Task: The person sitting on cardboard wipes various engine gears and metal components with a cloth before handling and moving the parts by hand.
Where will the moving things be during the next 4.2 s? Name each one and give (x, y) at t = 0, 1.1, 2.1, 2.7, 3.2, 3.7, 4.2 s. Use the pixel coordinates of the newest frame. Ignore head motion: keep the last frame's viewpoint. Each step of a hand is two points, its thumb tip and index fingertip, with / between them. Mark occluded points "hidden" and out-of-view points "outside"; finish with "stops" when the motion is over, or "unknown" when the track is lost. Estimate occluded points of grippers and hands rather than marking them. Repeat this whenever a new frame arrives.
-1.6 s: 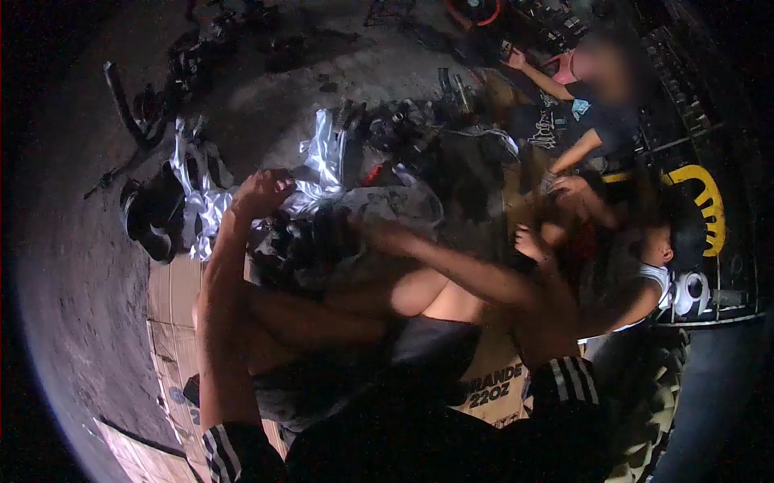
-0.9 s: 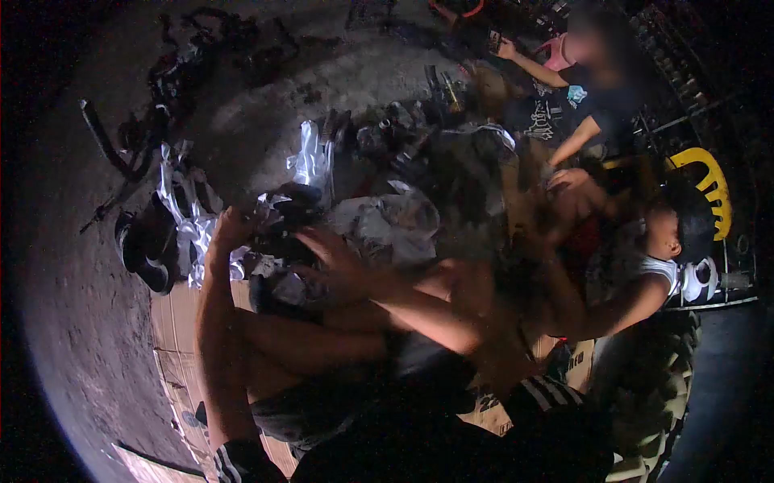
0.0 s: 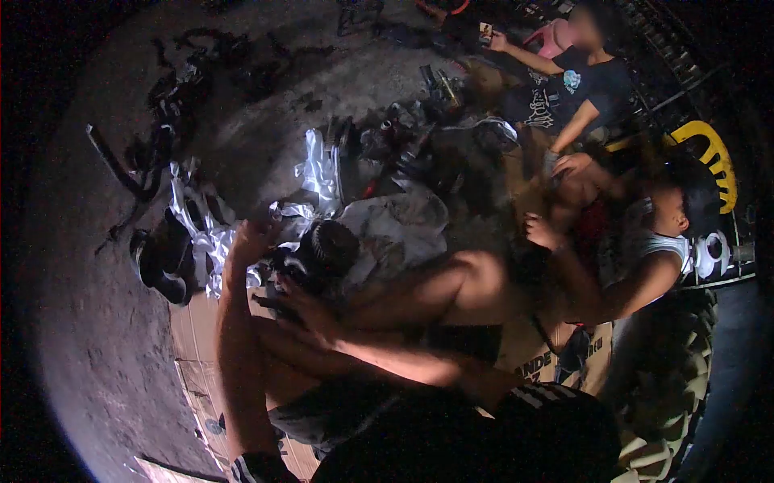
dark metal crankshaft with gears: (308, 254) (295, 283) (305, 274) (305, 274) (305, 272) (320, 267) (306, 270)
left hand: (280, 230)/(275, 219) (290, 237)/(284, 231) (287, 239)/(284, 230) (291, 239)/(288, 230) (289, 235)/(282, 225) (292, 238)/(286, 226) (291, 238)/(284, 234)
right hand: (285, 286)/(276, 282) (326, 287)/(312, 259) (384, 278)/(342, 261) (389, 241)/(364, 219) (373, 257)/(347, 267) (379, 275)/(370, 240) (366, 256)/(339, 267)

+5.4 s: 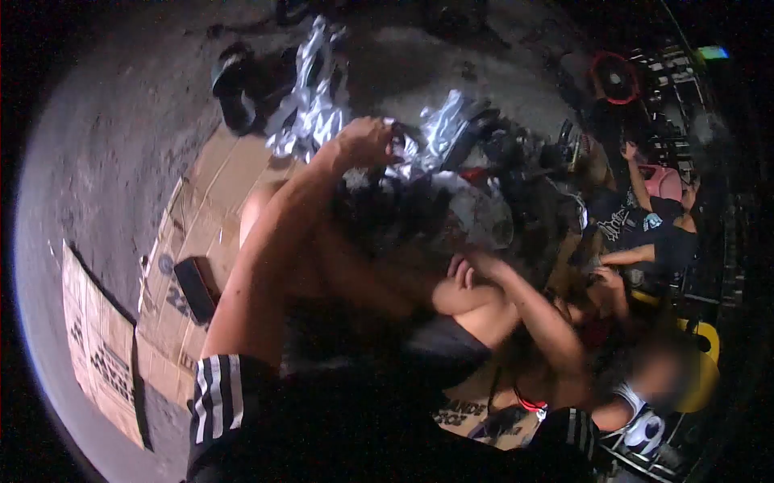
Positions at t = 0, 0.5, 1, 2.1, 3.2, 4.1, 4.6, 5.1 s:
dark metal crankshaft with gears: (393, 197) (392, 202) (391, 206) (395, 203) (397, 203) (400, 205) (401, 201) (419, 181)
left hand: (396, 155)/(395, 136) (402, 161)/(403, 142) (413, 165)/(409, 146) (409, 161)/(407, 143) (403, 163)/(405, 140) (412, 166)/(414, 145) (422, 161)/(419, 145) (370, 23)/(377, 23)
right hand: (455, 244)/(460, 220) (448, 227)/(425, 209) (452, 242)/(454, 219) (442, 237)/(424, 214) (435, 224)/(443, 201) (457, 231)/(444, 248) (364, 247)/(378, 223) (410, 155)/(430, 142)

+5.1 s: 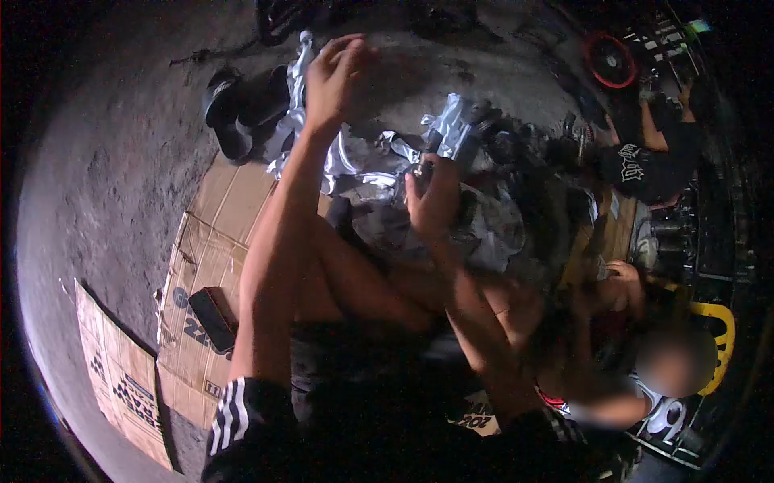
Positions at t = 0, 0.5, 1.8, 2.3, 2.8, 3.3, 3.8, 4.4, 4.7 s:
dark metal crankshaft with gears: (426, 199) (404, 180) (418, 174) (392, 181) (407, 209) (427, 220) (430, 230) (431, 229) (442, 225)
left hand: (357, 41)/(365, 39) (286, 38)/(303, 32) (266, 42)/(288, 36) (260, 42)/(285, 35) (252, 45)/(279, 39) (284, 52)/(303, 41) (316, 52)/(336, 47) (375, 75)/(372, 71) (375, 79)/(371, 76)
right hand: (415, 173)/(433, 158) (400, 153)/(414, 124) (423, 131)/(426, 114) (402, 155)/(410, 123) (420, 238)/(406, 228) (389, 253)/(401, 240) (384, 269)/(387, 248) (383, 269)/(391, 239) (396, 251)/(399, 234)

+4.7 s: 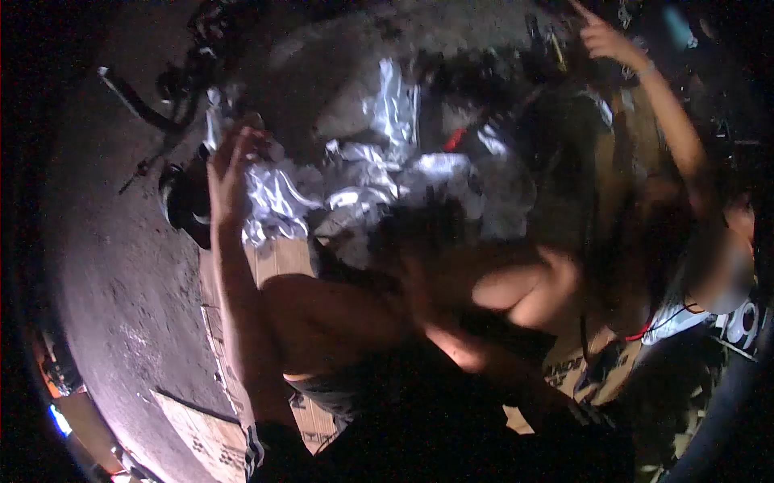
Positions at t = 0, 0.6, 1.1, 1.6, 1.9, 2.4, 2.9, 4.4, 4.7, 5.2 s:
dark metal crankshaft with gears: (421, 227) (417, 225) (406, 232) (417, 230) (408, 228) (391, 176) (404, 205) (408, 240) (409, 242) (401, 240)
left hand: (248, 132)/(251, 124) (287, 169)/(284, 157) (370, 236)/(368, 203) (379, 241)/(361, 199) (378, 207)/(365, 183) (341, 138)/(350, 137) (386, 179)/(367, 162) (374, 283)/(386, 254) (370, 281)/(391, 273) (377, 276)/(391, 267)
right hand: (380, 280)/(378, 258) (383, 286)/(389, 269) (384, 291)/(388, 265) (380, 292)/(384, 271) (382, 287)/(393, 259) (388, 279)/(393, 258) (402, 270)/(402, 255) (484, 197)/(479, 150) (472, 105)/(495, 73) (450, 192)/(425, 179)

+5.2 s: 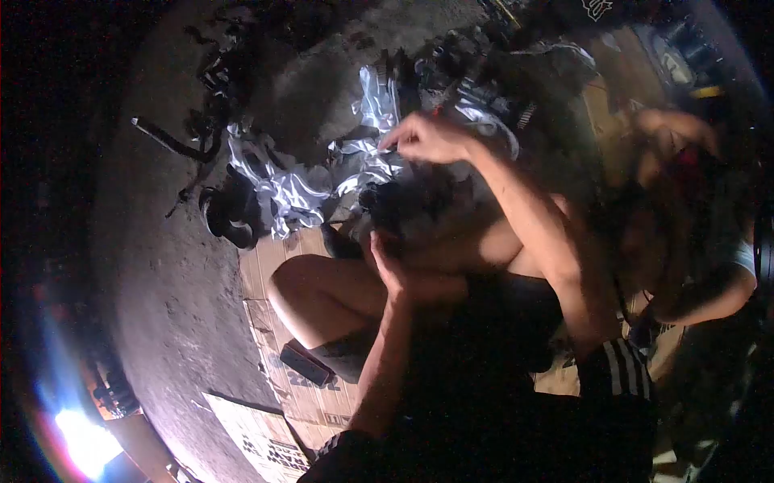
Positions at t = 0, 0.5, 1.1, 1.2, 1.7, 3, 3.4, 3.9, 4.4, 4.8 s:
dark metal crankshaft with gears: (393, 208) (386, 213) (370, 217) (367, 211) (341, 185) (308, 213) stops
white cloth: (294, 197) (294, 197) (294, 197) (294, 197) (294, 197) (259, 181) (397, 217) (484, 245) (449, 206) (443, 189)
left hand: (371, 237)/(385, 231) (366, 237)/(383, 228) (370, 238)/(373, 225) (364, 232)/(361, 216) (314, 162)/(297, 164) (225, 180)/(247, 179) (402, 192)/(390, 168) (391, 202)/(396, 203) (441, 229)/(443, 205) (368, 184)/(383, 175)
right hand: (405, 149)/(382, 144) (403, 204)/(403, 192) (389, 186)/(375, 179) (408, 178)/(396, 170) (471, 165)/(478, 142) (426, 186)/(424, 169) (449, 198)/(459, 180) (537, 240)/(542, 212) (454, 145)/(454, 161) (505, 108)/(507, 125)

